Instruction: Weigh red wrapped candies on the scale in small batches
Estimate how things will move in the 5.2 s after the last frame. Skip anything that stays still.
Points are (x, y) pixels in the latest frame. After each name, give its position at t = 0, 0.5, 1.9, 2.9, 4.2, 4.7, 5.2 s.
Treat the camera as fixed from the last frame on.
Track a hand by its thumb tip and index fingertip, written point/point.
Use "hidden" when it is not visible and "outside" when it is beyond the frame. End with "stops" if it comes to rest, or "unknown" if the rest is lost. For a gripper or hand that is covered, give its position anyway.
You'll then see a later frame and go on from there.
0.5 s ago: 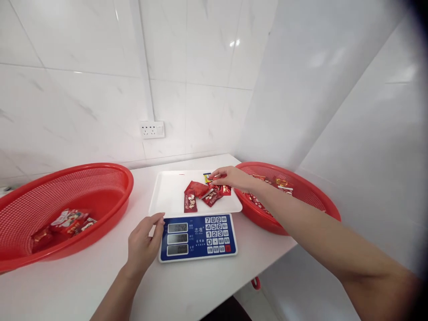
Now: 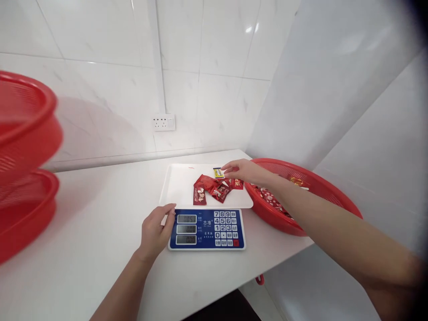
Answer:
right hand: (225, 176)/(220, 172) (226, 175)/(223, 171) (228, 173)/(225, 169) (216, 194)/(218, 192) (276, 181)/(277, 182) (246, 180)/(241, 178) (223, 173)/(217, 167)

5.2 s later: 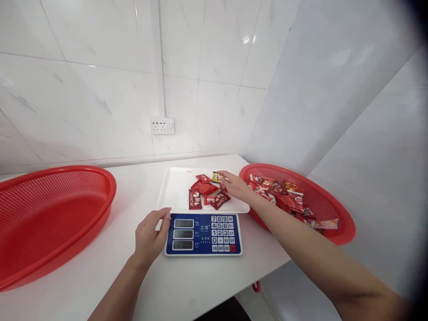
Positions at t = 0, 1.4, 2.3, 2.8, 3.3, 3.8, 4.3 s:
dark red flat candy packet: (195, 201) (195, 201) (195, 201) (195, 201) (210, 179) (206, 174) (201, 170)
dark red flat candy packet: (219, 199) (219, 199) (219, 199) (219, 199) (219, 199) (222, 188) hidden
bunch of plain red candy packets: (202, 186) (203, 191) (144, 168) (85, 221) stops
left hand: (167, 216)/(171, 211) (211, 207)/(212, 184) (153, 171)/(141, 173) (171, 193)/(167, 183) (216, 182)/(208, 169) (226, 191)/(222, 189) (204, 177)/(201, 172)
right hand: (221, 177)/(215, 172) (255, 226)/(246, 227) (258, 225)/(247, 227) (257, 226)/(247, 227) (256, 227)/(245, 227) (251, 227)/(243, 229) (249, 229)/(241, 229)

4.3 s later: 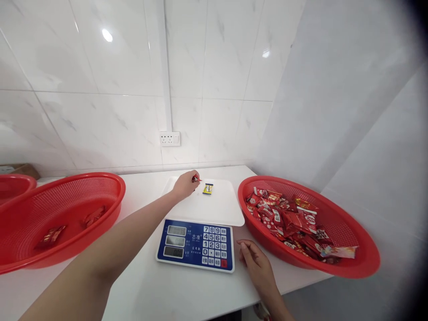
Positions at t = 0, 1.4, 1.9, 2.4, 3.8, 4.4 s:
right hand: (241, 244)/(236, 244) (262, 248)/(256, 243) (271, 222)/(279, 220) (281, 246)/(267, 233) (280, 198)/(281, 201) (291, 199)/(290, 199)

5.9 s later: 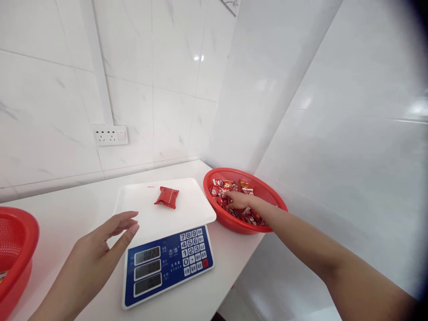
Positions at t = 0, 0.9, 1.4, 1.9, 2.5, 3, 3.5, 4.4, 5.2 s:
red and white candy packet: hidden (197, 191) (178, 216) stops
narrow dark red candy: hidden (211, 193) (186, 197) stops
left hand: (135, 227)/(133, 216) (142, 227)/(142, 219) (136, 226)/(136, 217) (138, 227)/(136, 218) (139, 230)/(138, 219) stops
right hand: (228, 209)/(225, 201) (204, 192)/(197, 185) (191, 188)/(185, 179) (233, 220)/(226, 211) (239, 197)/(231, 192) (243, 205)/(235, 202) unknown

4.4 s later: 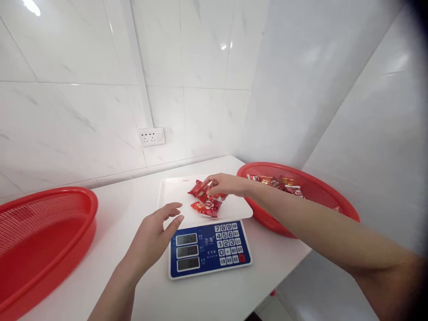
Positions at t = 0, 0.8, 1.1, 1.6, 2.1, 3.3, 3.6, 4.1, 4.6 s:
bright red wrapped candy: (209, 189) (215, 189) (244, 188) (250, 191) (246, 194) hidden hidden hidden hidden
right hand: (209, 195)/(204, 190) (220, 192)/(210, 183) (246, 189)/(239, 180) (252, 193)/(246, 184) (247, 196)/(240, 187) (272, 210)/(264, 205) (276, 197)/(269, 191) (278, 192)/(270, 188) unknown

